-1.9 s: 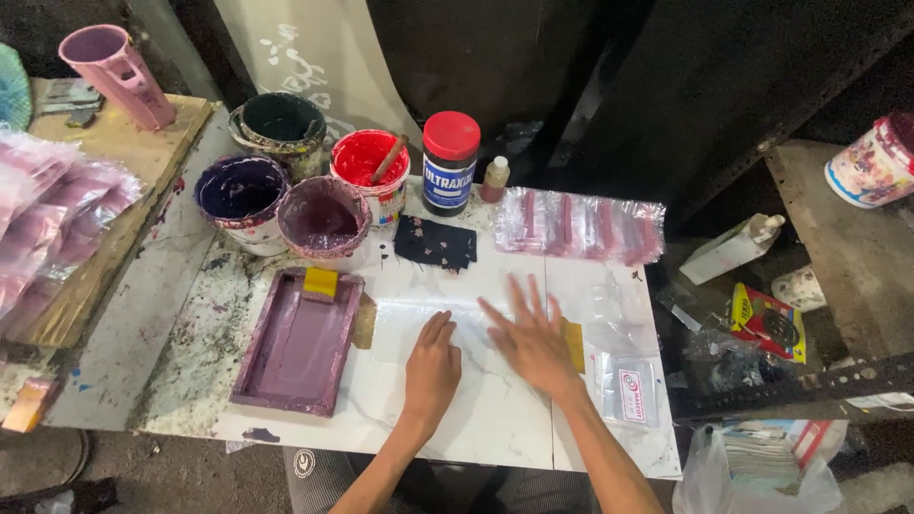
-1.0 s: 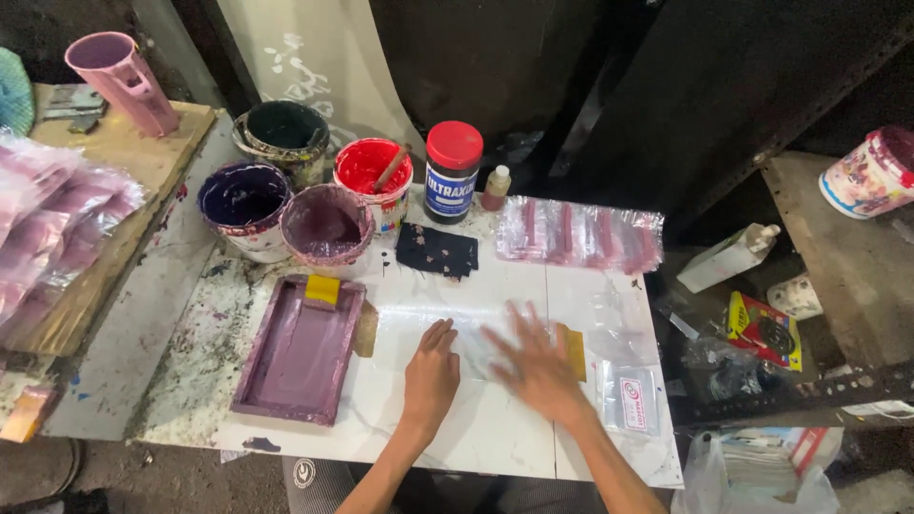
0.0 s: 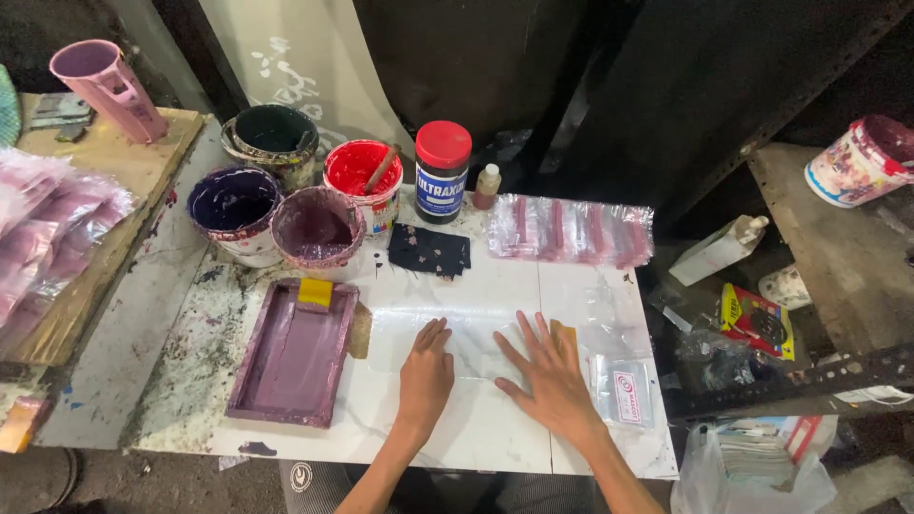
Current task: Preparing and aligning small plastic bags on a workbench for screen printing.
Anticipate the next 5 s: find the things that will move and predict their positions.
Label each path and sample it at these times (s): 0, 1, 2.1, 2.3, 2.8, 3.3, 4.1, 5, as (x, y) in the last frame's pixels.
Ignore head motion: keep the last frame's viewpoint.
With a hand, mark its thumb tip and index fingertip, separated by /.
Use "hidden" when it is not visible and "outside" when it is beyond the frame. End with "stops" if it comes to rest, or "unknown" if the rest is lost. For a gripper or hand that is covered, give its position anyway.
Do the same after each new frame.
left hand: (439, 357)/(448, 331) (533, 379)/(517, 332) (497, 350)/(506, 324) (496, 352)/(503, 330) (509, 353)/(505, 329) (566, 423)/(566, 383) (512, 362)/(518, 355) (553, 418)/(544, 363)
right hand: (496, 381)/(494, 332) (563, 318)/(569, 280) (529, 364)/(522, 326) (550, 347)/(550, 313) (525, 356)/(520, 316) (568, 323)/(568, 285) (541, 350)/(543, 308) (556, 330)/(552, 293)

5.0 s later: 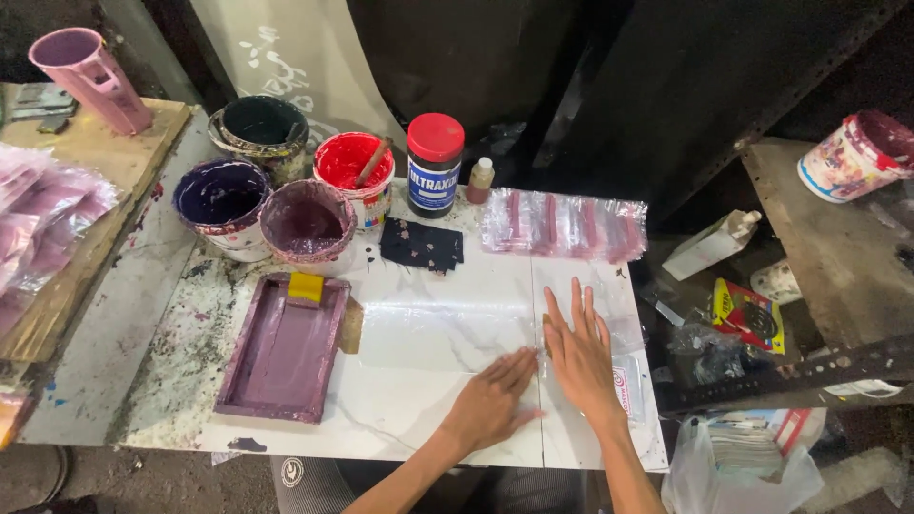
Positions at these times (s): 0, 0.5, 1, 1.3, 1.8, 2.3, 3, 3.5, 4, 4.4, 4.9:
left hand: (546, 414)/(537, 360) (459, 345)/(453, 376) (440, 341)/(439, 375) (450, 341)/(449, 375) (518, 374)/(512, 335) (532, 394)/(512, 413) (499, 378)/(478, 333) (421, 323)/(437, 352) (362, 293)/(396, 319) (356, 289)/(397, 314) (356, 287)/(393, 311)
right hand: (549, 326)/(547, 289) (493, 365)/(487, 328) (536, 348)/(532, 312) (518, 360)/(517, 321) (558, 331)/(562, 293) (527, 357)/(520, 316) (536, 340)/(536, 302) (436, 410)/(416, 383) (410, 372)/(401, 338) (391, 372)/(383, 331) (367, 407)/(351, 360)

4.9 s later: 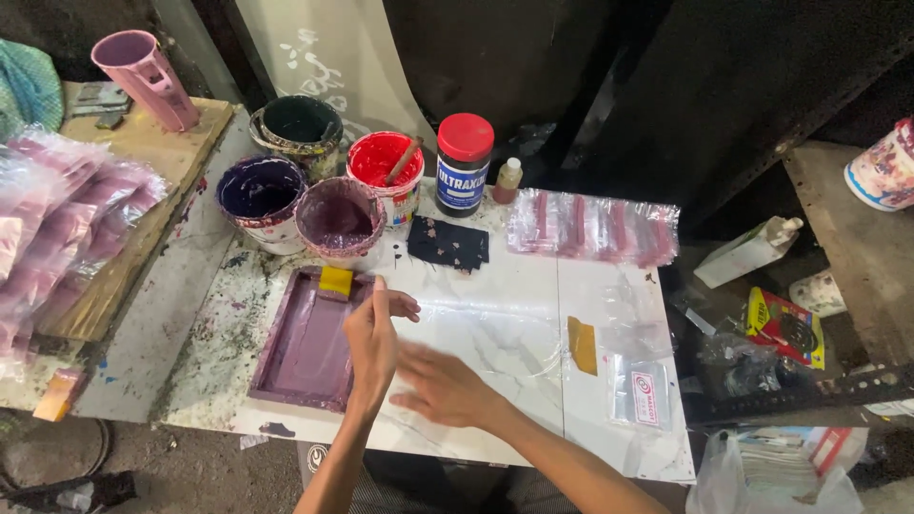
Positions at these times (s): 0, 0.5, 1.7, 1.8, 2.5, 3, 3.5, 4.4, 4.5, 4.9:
purple ink-stained screen printing frame: (313, 337) (313, 337) (313, 337) (313, 337) (358, 356) (403, 334) stops
left hand: (381, 282)/(416, 307) (387, 282)/(426, 307) (311, 292)/(323, 307) (287, 298)/(273, 295) (310, 329)/(320, 348) (360, 313)/(370, 331) (351, 313)/(367, 325) (347, 318)/(358, 316) stops
right hand: (389, 400)/(375, 354) (398, 364)/(400, 351) (409, 371)/(397, 353) (389, 368)/(380, 351) (398, 375)/(395, 358) (441, 350)/(439, 334) (449, 339)/(445, 327) (449, 347)/(440, 334) (448, 350)/(440, 335) (454, 345)/(445, 333)

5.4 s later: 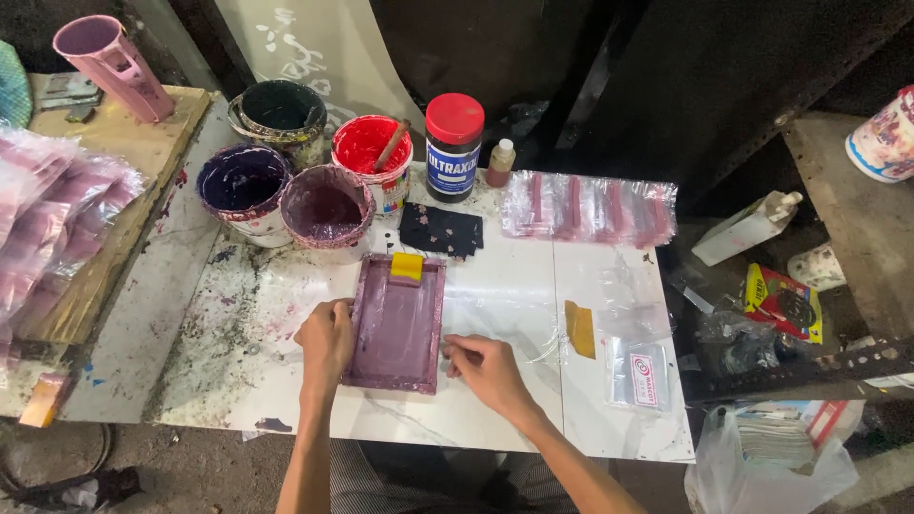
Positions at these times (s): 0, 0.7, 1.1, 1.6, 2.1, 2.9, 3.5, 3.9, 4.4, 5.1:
right hand: (448, 352)/(439, 342) (435, 355)/(439, 334) (447, 346)/(440, 331) (462, 334)/(453, 322) (450, 350)/(438, 335) (454, 355)/(440, 338) (448, 358)/(436, 338) stops

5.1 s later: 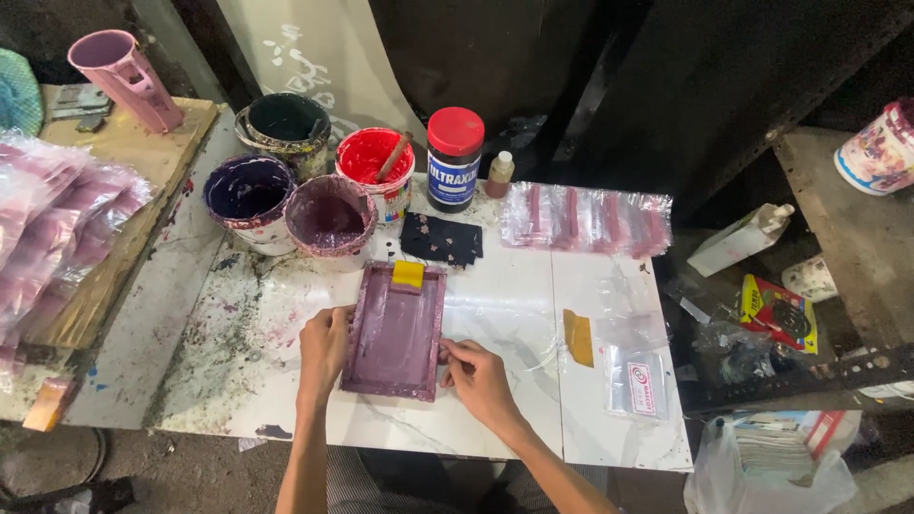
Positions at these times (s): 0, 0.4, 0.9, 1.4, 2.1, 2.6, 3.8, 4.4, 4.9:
small yellow squeegee: (407, 276) (407, 276) (407, 275) (404, 282) (403, 302) (399, 303) (396, 310) (403, 309) (404, 294)
left hand: (338, 311)/(354, 307) (341, 314)/(348, 298) (386, 415)/(359, 311) (387, 412)/(362, 313) stops
right hand: (447, 362)/(436, 340) (454, 356)/(439, 338) (419, 272)/(416, 255) (402, 284)/(403, 280) (408, 312)/(408, 314) (403, 314)/(405, 310) (401, 328)/(396, 314) (408, 313)/(411, 321) (406, 298)/(403, 297)

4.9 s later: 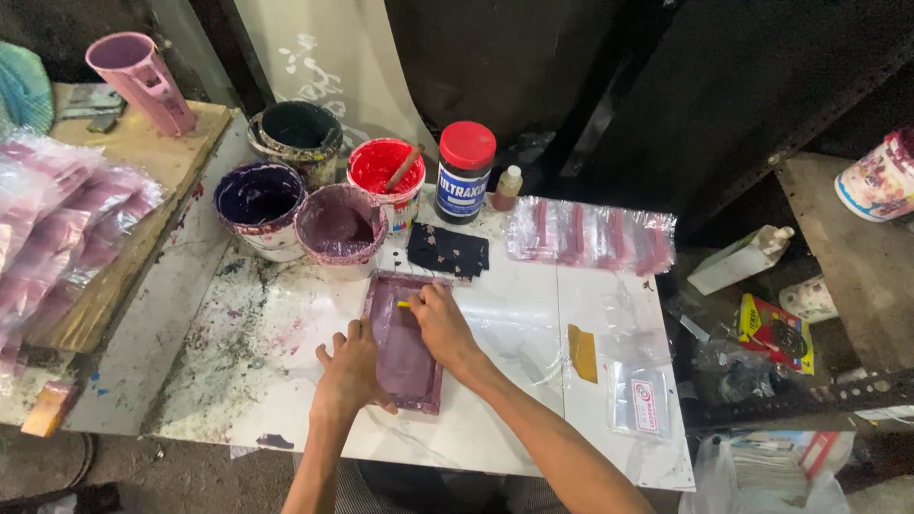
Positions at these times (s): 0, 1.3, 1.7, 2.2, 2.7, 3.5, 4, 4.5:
small yellow squeegee: (410, 304) (414, 285) stops
left hand: (386, 418)/(365, 324) (390, 420)/(365, 323) (391, 422)/(366, 325) (388, 419)/(366, 324) (375, 344)/(364, 323) (368, 323)/(366, 317) stops
right hand: (412, 307)/(409, 306) (417, 285)/(411, 279) (411, 286)/(412, 281) (413, 280)/(413, 270) (461, 302)/(456, 294) (455, 353)/(454, 335) stops

